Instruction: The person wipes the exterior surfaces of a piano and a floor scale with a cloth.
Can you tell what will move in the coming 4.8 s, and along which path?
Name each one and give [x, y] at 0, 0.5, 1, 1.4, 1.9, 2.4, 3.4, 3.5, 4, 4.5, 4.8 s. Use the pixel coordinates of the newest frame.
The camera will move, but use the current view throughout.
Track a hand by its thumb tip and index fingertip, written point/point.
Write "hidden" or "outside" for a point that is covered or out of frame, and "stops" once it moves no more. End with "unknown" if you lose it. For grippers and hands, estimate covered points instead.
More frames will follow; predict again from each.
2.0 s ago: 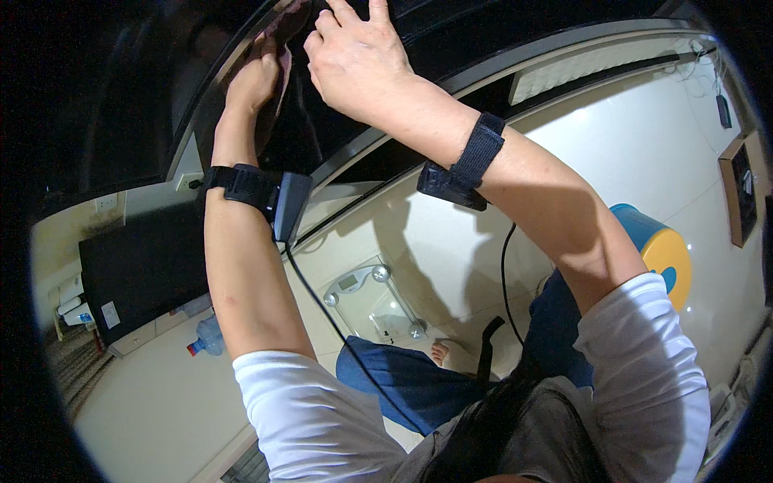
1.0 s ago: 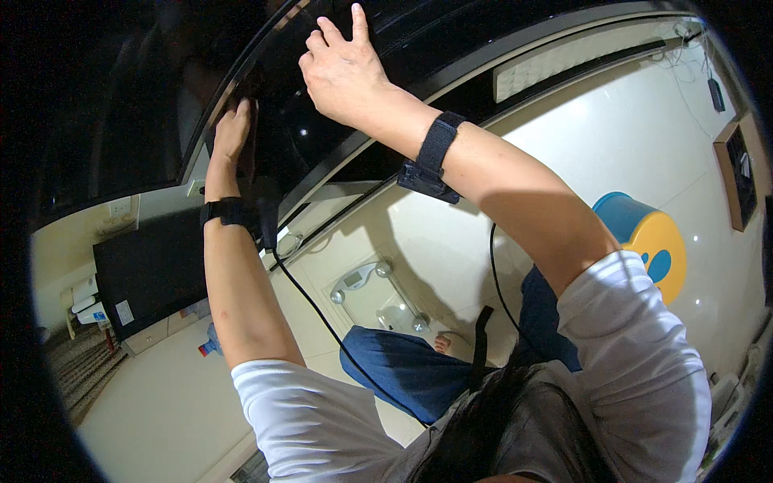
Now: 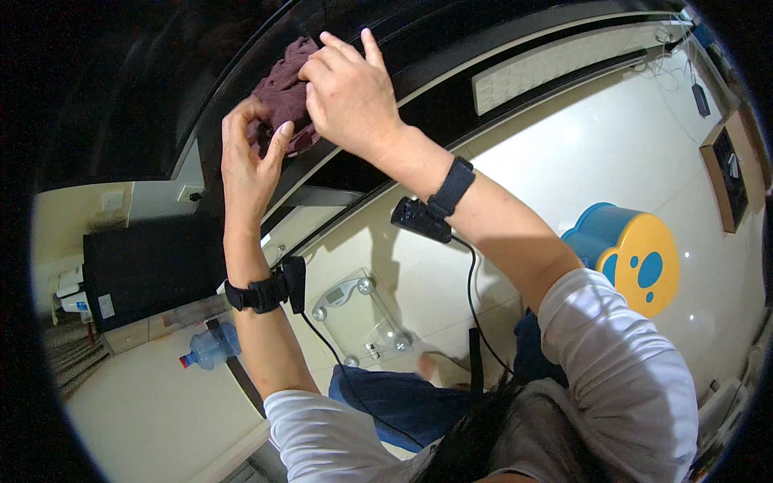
maroon cloth: [284, 94] [298, 108] [330, 188] [367, 156] [373, 15] [266, 172] [376, 33] [334, 61] [237, 187] [272, 98] [224, 189]
left hand: [298, 124]/[275, 99] [315, 141]/[297, 106] [333, 208]/[319, 181] [378, 180]/[347, 145] [384, 172]/[335, 133] [275, 202]/[249, 190] [253, 206]/[233, 198] [253, 205]/[234, 197] [249, 211]/[223, 199] [237, 217]/[217, 211] [225, 228]/[212, 217]
right hand: [315, 89]/[313, 71] [317, 114]/[316, 104] [347, 166]/[351, 156] [352, 188]/[361, 125] [356, 29]/outside [286, 183]/[256, 165] [373, 61]/[375, 23] [339, 91]/[332, 54] [249, 205]/[233, 187] [269, 124]/[269, 81] [239, 203]/[221, 178]

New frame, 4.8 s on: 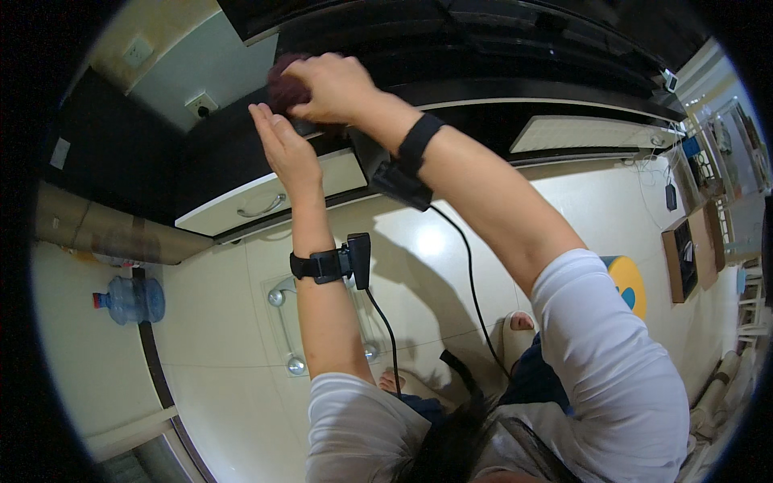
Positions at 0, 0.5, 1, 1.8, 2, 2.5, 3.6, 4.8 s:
maroon cloth: [287, 87] [400, 36] [279, 79] [442, 58] [427, 30] [398, 65] [368, 54] [358, 98]
left hand: [274, 115]/[254, 106] [274, 114]/[252, 109] [270, 119]/[257, 109] [318, 100]/[286, 89] [326, 100]/[293, 87] [326, 101]/[296, 87] unknown
right hand: [292, 109]/[292, 75] [375, 50]/[397, 13] [286, 99]/[272, 74] [444, 76]/[441, 46] [430, 42]/[432, 17] [406, 86]/[408, 58] [363, 74]/[360, 50] [369, 121]/[367, 91]

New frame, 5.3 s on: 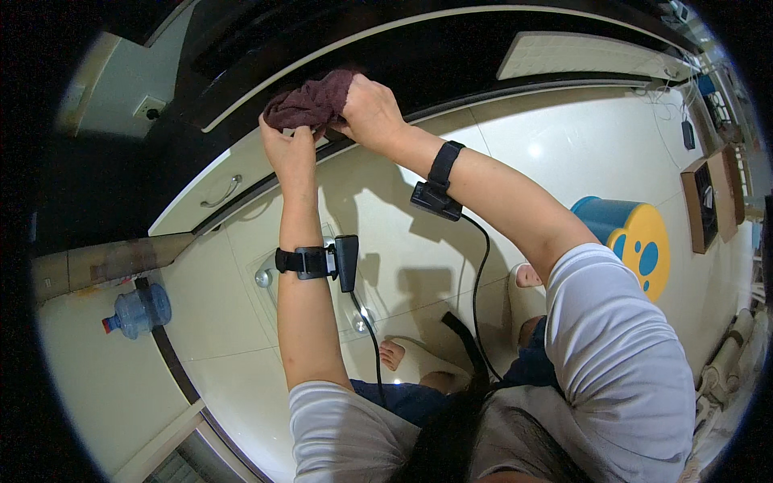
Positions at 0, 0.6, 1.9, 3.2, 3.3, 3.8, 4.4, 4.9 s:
maroon cloth: [312, 104] [350, 109] [469, 34] [188, 284] [184, 283] [157, 246] [153, 154] [171, 154]
left hand: [304, 107]/[288, 99] [343, 119]/[333, 107] [395, 86]/[362, 68] [161, 284]/[189, 267] [156, 283]/[184, 266] [126, 241]/[161, 237] [146, 175]/[152, 181] [215, 176]/[209, 144]
right hand: [331, 119]/[325, 100] [368, 135]/[369, 112] [463, 41]/[471, 26] [183, 282]/[202, 253] [179, 279]/[201, 247] [150, 232]/[176, 215] [163, 169]/[166, 130] [236, 159]/[242, 123]

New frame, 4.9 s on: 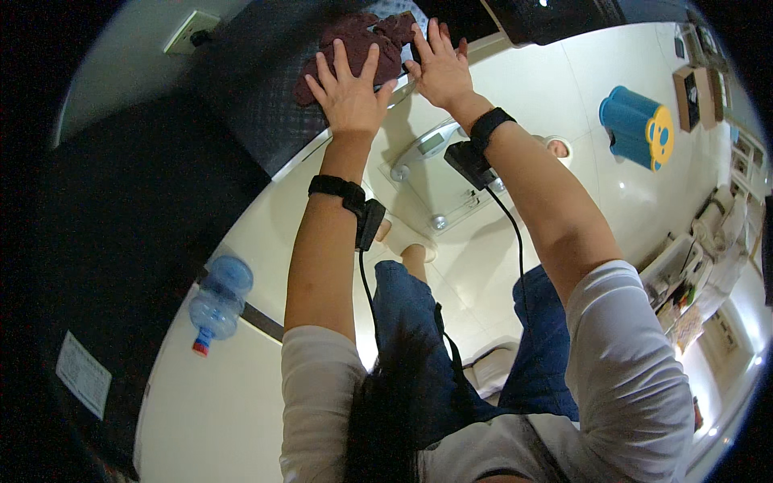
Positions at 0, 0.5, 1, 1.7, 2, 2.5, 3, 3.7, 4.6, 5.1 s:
maroon cloth: [356, 54] [266, 54] outside outside outside outside [249, 100] [316, 99] [499, 27] [449, 69]
left hand: [386, 78]/[373, 44] [291, 45]/[257, 39] outside outside outside outside [255, 93]/[224, 105] [312, 112]/[291, 93] [478, 24]/outside [397, 76]/[432, 62]
right hand: [406, 59]/[415, 23] [415, 45]/[423, 25] [448, 4]/outside [447, 9]/[452, 0] [450, 10]/[455, 0] [431, 14]/[441, 0] [438, 9]/outside [433, 11]/[435, 0] [486, 61]/[495, 42] [461, 66]/[463, 49]

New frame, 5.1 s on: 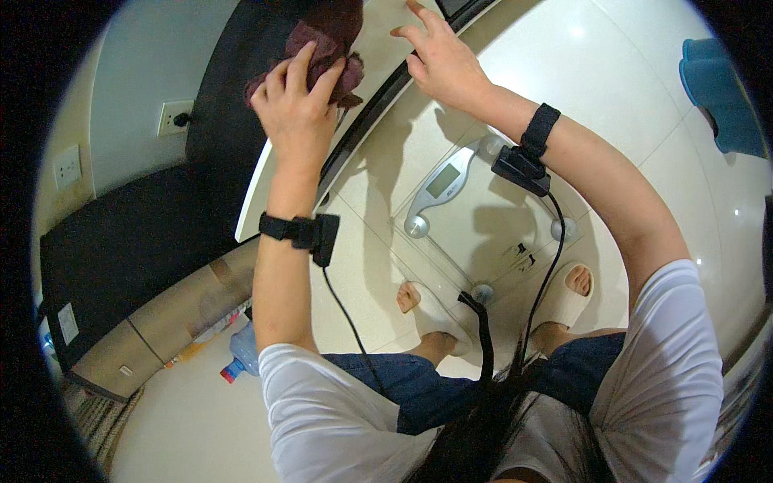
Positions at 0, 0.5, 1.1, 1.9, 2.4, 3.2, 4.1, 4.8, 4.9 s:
maroon cloth: [316, 58] [257, 165] [297, 89] [319, 59] [265, 61] [286, 4] [251, 6] [253, 6] outside
left hand: [321, 98]/[341, 61] [272, 195]/[276, 174] [317, 117]/[331, 93] [353, 85]/[355, 67] [254, 78]/[228, 57] [306, 3]/outside outside outside outside
right hand: [415, 52]/[400, 28] [431, 73]/[417, 50] [433, 89]/[413, 67] [408, 84]/[395, 39] [357, 32]/outside [363, 16]/outside outside [352, 0]/outside outside

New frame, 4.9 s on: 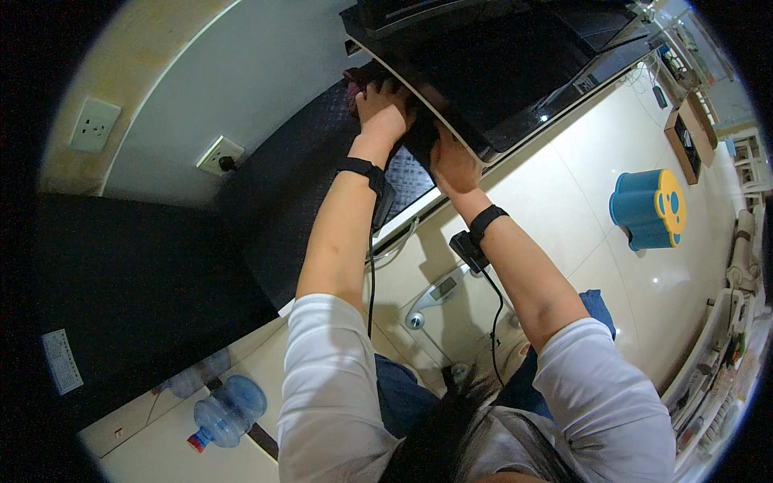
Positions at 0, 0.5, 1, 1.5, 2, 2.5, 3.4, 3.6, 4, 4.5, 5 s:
maroon cloth: [358, 87] [340, 93] [320, 99] [310, 120] [309, 137] [256, 181] [269, 231] [304, 228] [391, 172] [328, 240] [279, 306]
left hand: [408, 102]/[401, 80] [388, 113]/[374, 91] [359, 102]/[340, 95] [335, 128]/[309, 121] [334, 154]/[315, 132] [269, 183]/[246, 184] [292, 238]/[263, 235] [329, 242]/[301, 225] [431, 198]/[418, 177] [333, 272]/[331, 245] [278, 307]/[262, 276]
right hand: [438, 141]/[439, 118] [437, 141]/[436, 118] [438, 140]/[438, 119] [436, 139]/[438, 120] [437, 139]/[436, 121] [439, 139]/[437, 122] [434, 137]/[435, 121] [430, 136]/[431, 118] [432, 138]/[433, 124] [441, 165]/[440, 152] [438, 170]/[435, 155]

